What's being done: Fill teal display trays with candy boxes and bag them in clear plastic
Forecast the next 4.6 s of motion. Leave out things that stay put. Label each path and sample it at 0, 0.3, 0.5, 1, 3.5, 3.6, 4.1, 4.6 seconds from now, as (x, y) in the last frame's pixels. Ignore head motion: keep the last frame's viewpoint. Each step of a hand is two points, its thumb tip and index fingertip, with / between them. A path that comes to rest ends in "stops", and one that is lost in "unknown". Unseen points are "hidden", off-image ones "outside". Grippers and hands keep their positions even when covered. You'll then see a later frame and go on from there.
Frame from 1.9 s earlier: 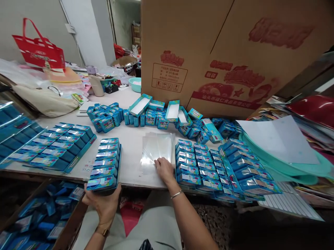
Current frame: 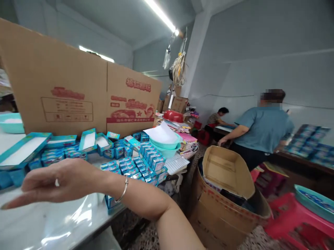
clear plastic bag: (57, 221) (17, 245) outside outside outside outside outside outside
right hand: (25, 196)/(33, 197) (9, 219)/(32, 210) outside/(12, 202) (28, 225)/(31, 242) outside outside outside outside

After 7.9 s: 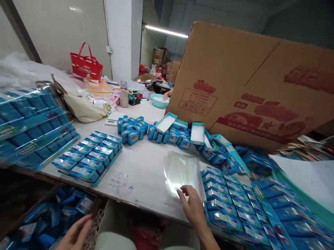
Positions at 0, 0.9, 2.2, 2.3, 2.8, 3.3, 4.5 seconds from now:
teal display tray of candy boxes: (97, 160) (97, 164) (146, 193) stops
clear plastic bag: (182, 175) (183, 176) (189, 232) (186, 246) outside (182, 230) outside
left hand: (98, 211)/(96, 204) (103, 179)/(76, 178) (178, 212)/(160, 188) (182, 215)/(164, 190) (199, 243)/(188, 239) (163, 192)/(158, 184) (148, 231)/(156, 213)
right hand: (177, 191)/(177, 194) (184, 183)/(183, 190) outside outside (213, 242)/(212, 224) (234, 210)/(197, 187) (181, 235)/(163, 236)

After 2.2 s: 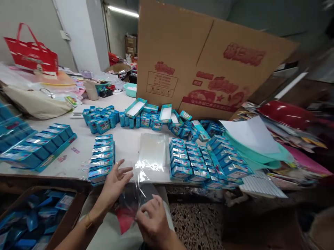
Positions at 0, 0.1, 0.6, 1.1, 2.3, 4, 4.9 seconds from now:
teal display tray of candy boxes: (102, 158) (102, 158) (102, 158) (102, 158) (102, 158) (97, 136) (104, 135)
clear plastic bag: (145, 182) (142, 191) (135, 197) (129, 175) (110, 241) (107, 126) (105, 133)
left hand: (133, 169)/(125, 159) (138, 171)/(130, 160) (129, 172)/(126, 174) (103, 147)/(103, 145) (98, 181)/(111, 171) (89, 138)/(86, 143) (98, 145)/(95, 147)
right hand: (140, 216)/(138, 216) (138, 224)/(138, 223) (149, 175)/(151, 165) (162, 150)/(146, 146) (126, 177)/(115, 183) (112, 129)/(114, 136) (115, 139)/(115, 141)

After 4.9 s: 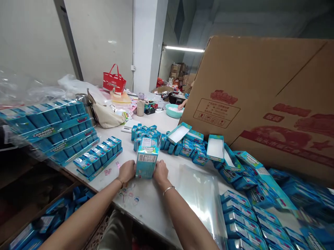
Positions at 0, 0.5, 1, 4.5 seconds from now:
teal display tray of candy boxes: (147, 158) (151, 162) (153, 194) (57, 157)
clear plastic bag: (147, 154) (151, 161) (155, 203) (52, 157)
left hand: (138, 166)/(136, 168) (144, 154)/(149, 156) (146, 166)/(147, 164) (90, 140)/(92, 138)

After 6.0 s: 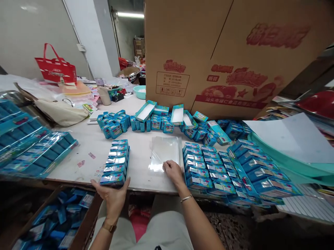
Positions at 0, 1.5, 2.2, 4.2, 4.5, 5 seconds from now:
teal display tray of candy boxes: (116, 163) (116, 166) (116, 166) (116, 166) (114, 160) (120, 140)
clear plastic bag: (164, 153) (166, 156) (162, 165) (95, 240) (107, 155) (115, 126)
right hand: (165, 163)/(164, 168) (167, 166)/(167, 170) (170, 156)/(177, 147) (123, 174)/(121, 182) (122, 153)/(122, 161) (123, 129)/(125, 134)

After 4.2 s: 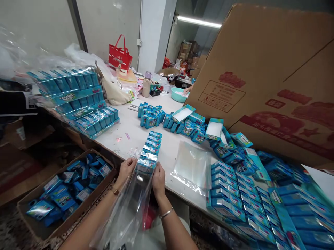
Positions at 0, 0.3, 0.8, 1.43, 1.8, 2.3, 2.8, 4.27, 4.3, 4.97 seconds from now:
teal display tray of candy boxes: (150, 152) (152, 147) (156, 131) (155, 130) (156, 130) (157, 131) (156, 130) (161, 148) (163, 149) (161, 156)
clear plastic bag: (128, 207) (153, 140) (158, 117) (158, 116) (159, 117) (159, 119) (157, 119) (162, 148) (165, 153) (163, 157)
left hand: (139, 160)/(136, 166) (144, 141)/(143, 149) (151, 122)/(148, 126) (155, 115)/(153, 119) (152, 115)/(152, 120) (153, 117)/(152, 121) (153, 121)/(151, 124) unknown
right hand: (158, 162)/(152, 168) (164, 144)/(161, 151) (164, 122)/(164, 127) (164, 117)/(163, 118) (166, 117)/(165, 120) (165, 119)/(165, 123) (163, 123)/(163, 126) (169, 129)/(164, 128) (170, 129)/(166, 127) (171, 134)/(169, 137)

